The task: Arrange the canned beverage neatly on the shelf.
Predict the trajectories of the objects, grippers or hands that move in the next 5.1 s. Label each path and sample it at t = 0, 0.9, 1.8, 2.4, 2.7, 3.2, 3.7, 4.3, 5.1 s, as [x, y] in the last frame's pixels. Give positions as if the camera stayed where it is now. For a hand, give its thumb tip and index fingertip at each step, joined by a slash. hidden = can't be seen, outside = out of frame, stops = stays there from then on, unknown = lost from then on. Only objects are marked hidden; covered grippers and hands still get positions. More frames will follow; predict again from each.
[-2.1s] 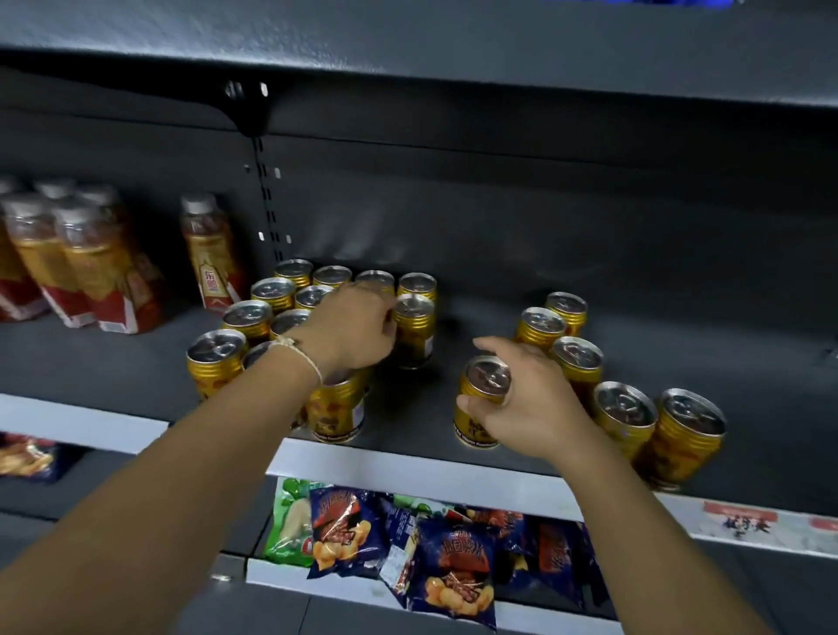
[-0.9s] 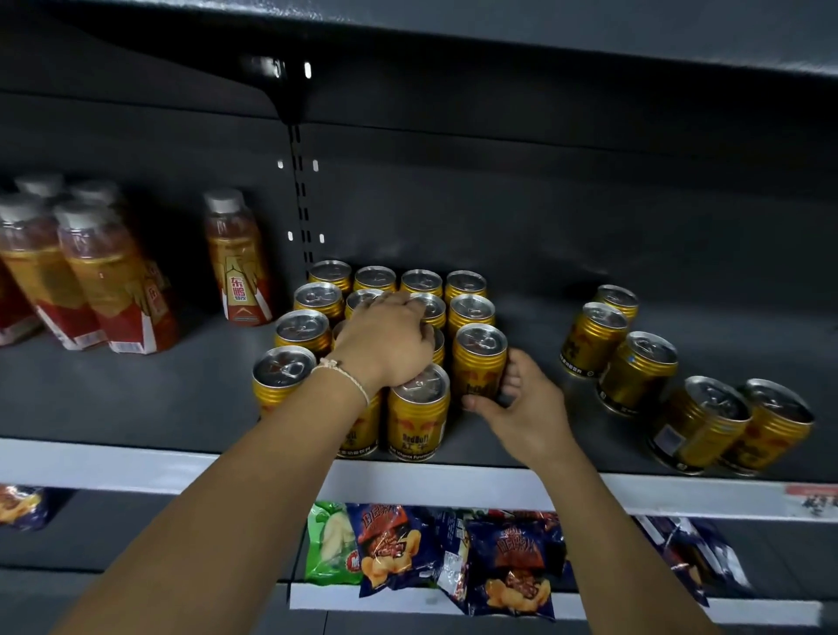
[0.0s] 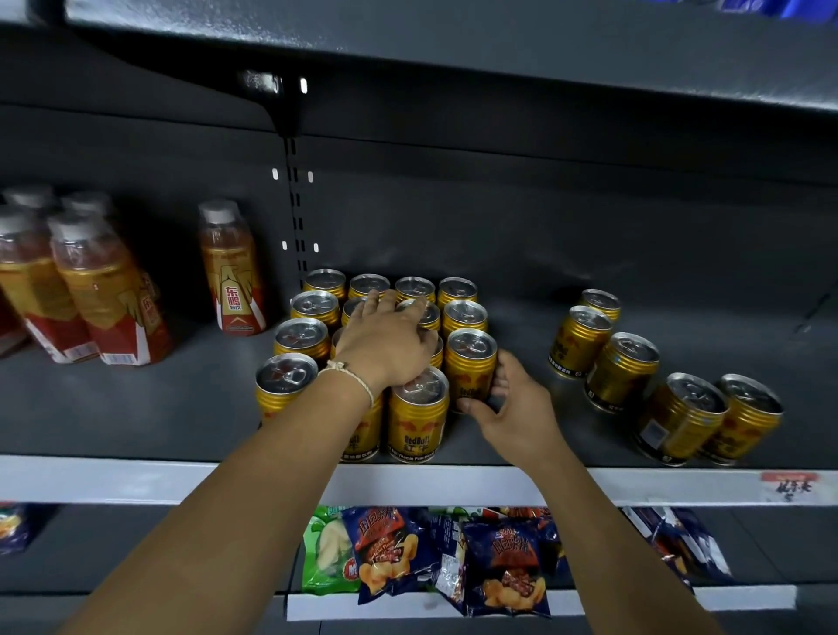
gold Red Bull can: [680, 418] [680, 418] [619, 414] [493, 405] [488, 406] [481, 410] [478, 412] [477, 411] [473, 418]
left hand: [435, 330]/[420, 291] [477, 316]/[473, 318] [571, 384]/[572, 358] [452, 342]/[449, 318] [451, 351]/[458, 325] [452, 352]/[461, 330] [452, 351]/[461, 332] [453, 350]/[454, 327] [501, 337]/[494, 328]
right hand: [458, 405]/[479, 355] [545, 370]/[553, 338] [616, 421]/[629, 362] [478, 409]/[504, 345] [486, 439]/[508, 362] [468, 451]/[494, 380] [459, 453]/[486, 384] [461, 457]/[485, 397] [541, 399]/[531, 367]

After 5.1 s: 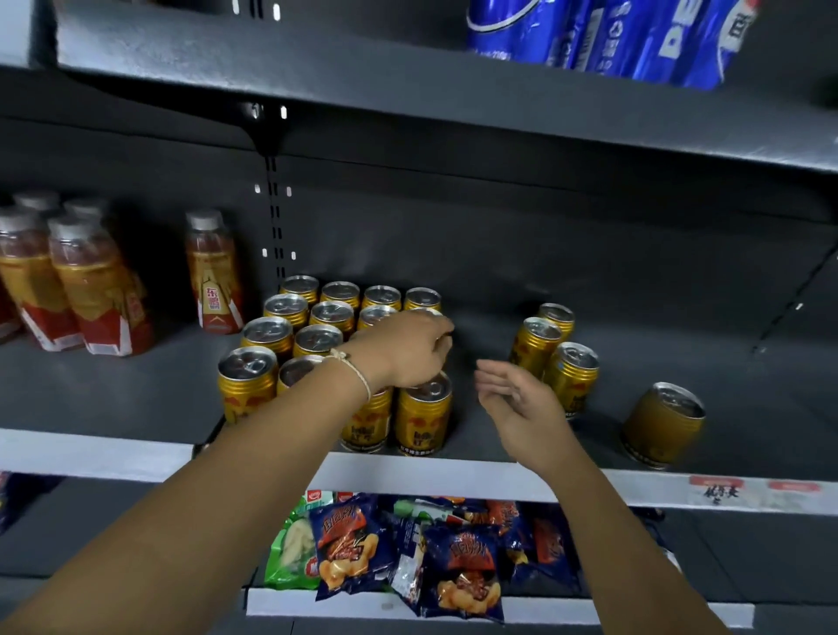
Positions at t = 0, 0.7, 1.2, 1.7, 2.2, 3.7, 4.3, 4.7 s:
gold Red Bull can: [534, 346] [531, 351] [501, 347] [476, 334] [470, 328] [466, 307] stops
gold Red Bull can: [571, 377] [571, 377] [571, 377] [571, 377] [571, 377] [559, 382] [527, 364] [483, 346]
left hand: [448, 338]/[446, 331] [485, 328]/[484, 306] [445, 311]/[439, 299] [442, 309]/[435, 308] [437, 310]/[433, 296] [458, 316]/[461, 310] [445, 311]/[452, 298] [437, 313]/[434, 301]
right hand: [483, 397]/[475, 367] [527, 333]/[544, 334] [493, 333]/[505, 299] [473, 331]/[480, 294] [457, 351]/[478, 331] [532, 350]/[539, 337] [506, 353]/[536, 320] [462, 333]/[494, 306]

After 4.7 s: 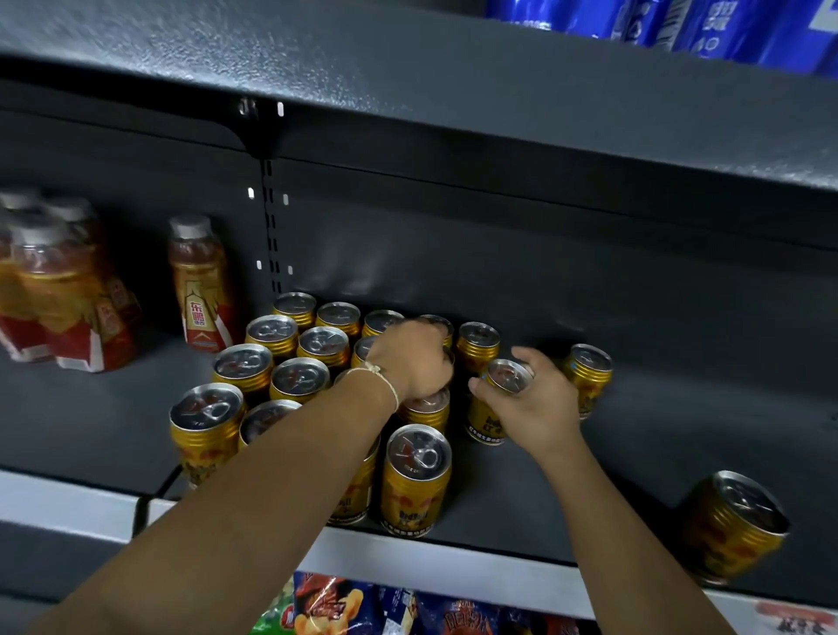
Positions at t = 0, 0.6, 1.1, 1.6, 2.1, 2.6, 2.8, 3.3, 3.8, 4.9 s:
gold Red Bull can: [495, 401] [494, 401] [480, 389] [477, 387] [484, 378] stops
gold Red Bull can: [732, 526] [732, 526] [732, 526] [732, 526] [732, 526] [732, 526] [732, 526] [732, 526] [705, 514] [489, 431]
left hand: [444, 351]/[442, 335] [443, 349]/[440, 344] [443, 348]/[442, 341] [442, 350]/[439, 345] [478, 367]/[481, 337] [492, 387]/[471, 376] [495, 387]/[467, 382] [613, 417]/[602, 412] [621, 448]/[620, 427] [444, 380]/[443, 346]
right hand: [471, 379]/[513, 346] [479, 440]/[494, 388] [466, 422]/[483, 380] [462, 420]/[480, 376] [519, 412]/[532, 382] [536, 437]/[546, 410] [540, 439]/[551, 411] [703, 450]/[723, 406] [686, 539]/[692, 469] [468, 464]/[498, 398]

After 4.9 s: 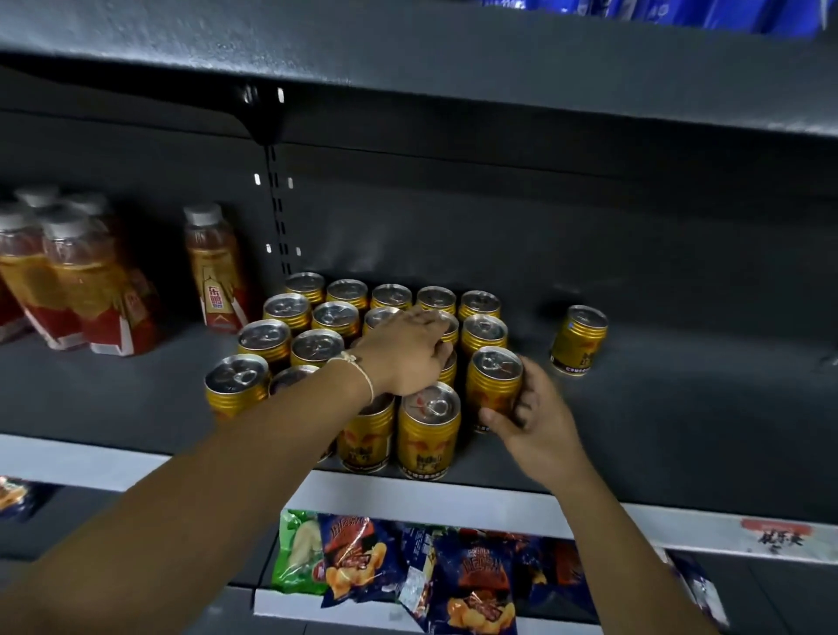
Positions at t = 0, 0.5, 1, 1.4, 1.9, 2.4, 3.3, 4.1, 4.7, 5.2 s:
gold Red Bull can: [579, 339] [579, 339] [579, 339] [579, 339] [579, 339] [580, 333] [559, 358] [499, 429] [495, 430] [492, 429]
left hand: [450, 343]/[448, 313] [450, 343]/[449, 316] [450, 344]/[452, 317] [449, 343]/[450, 315] [481, 338]/[469, 317] [490, 344]/[474, 313] [487, 342]/[471, 313] stops
right hand: [476, 418]/[501, 358] [477, 423]/[505, 363] [474, 423]/[500, 363] [466, 427]/[500, 359] [467, 424]/[497, 360] [568, 353]/[598, 316] [536, 355]/[569, 328] [467, 456]/[507, 396] [475, 473]/[499, 408] [476, 471]/[496, 408]

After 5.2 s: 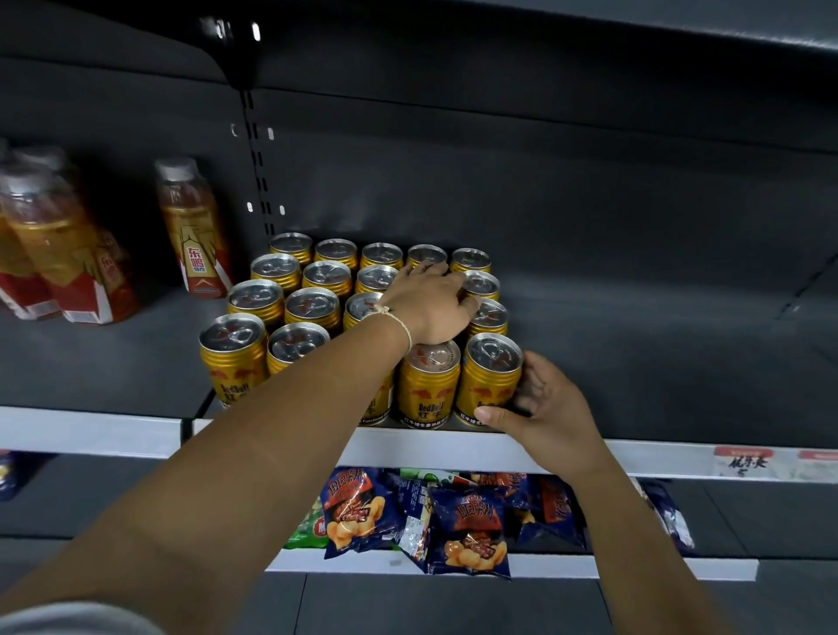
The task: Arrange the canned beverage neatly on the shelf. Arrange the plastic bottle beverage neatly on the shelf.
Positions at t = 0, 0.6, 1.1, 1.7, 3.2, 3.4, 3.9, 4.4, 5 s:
gold Red Bull can: [428, 384] [428, 384] [429, 378] [431, 376] hidden hidden [413, 374] [413, 374] hidden
left hand: [478, 295]/[463, 273] [481, 330]/[465, 279] [438, 401]/[441, 319] [440, 400]/[440, 323] [305, 392]/[320, 297] [295, 395]/[309, 295] [188, 387]/[189, 346] [239, 398]/[223, 354] [191, 324]/[190, 295]
right hand: [476, 417]/[494, 357] [477, 425]/[497, 353] [468, 421]/[491, 362] [467, 418]/[490, 358] [349, 401]/[384, 336] [349, 402]/[384, 337] [250, 377]/[285, 341] [212, 284]/[227, 268] [178, 232]/[204, 219]

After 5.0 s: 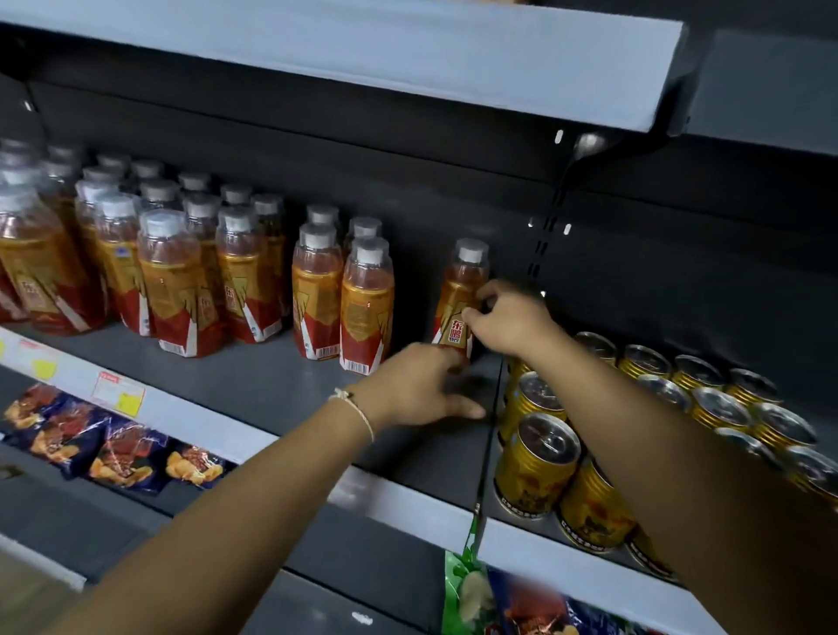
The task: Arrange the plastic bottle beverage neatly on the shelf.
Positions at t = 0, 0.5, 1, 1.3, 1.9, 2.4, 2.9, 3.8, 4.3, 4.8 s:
orange drink bottle with clear cap: [458, 299] [460, 300] [470, 303] [483, 307] [480, 307] [475, 306] [480, 310] [482, 254] stops
orange drink bottle with clear cap: [367, 306] [367, 306] [367, 306] [367, 306] [367, 306] [375, 302] [428, 309] [461, 331] [467, 330] [469, 332]
left hand: [482, 409]/[467, 372] [437, 371]/[445, 332] [422, 384]/[440, 345] [417, 382]/[436, 346] [392, 336]/[403, 310] [378, 344]/[346, 289] [417, 340]/[396, 291] [442, 375]/[443, 329] [458, 376]/[455, 339] [447, 374]/[450, 335]
right hand: [461, 307]/[474, 295] [441, 297]/[469, 278] [451, 303]/[481, 279] [461, 305]/[492, 281] [460, 304]/[498, 278] [467, 276]/[499, 272] [472, 285]/[501, 276] [495, 255]/[483, 277] [464, 286]/[477, 271] [468, 285]/[481, 273]

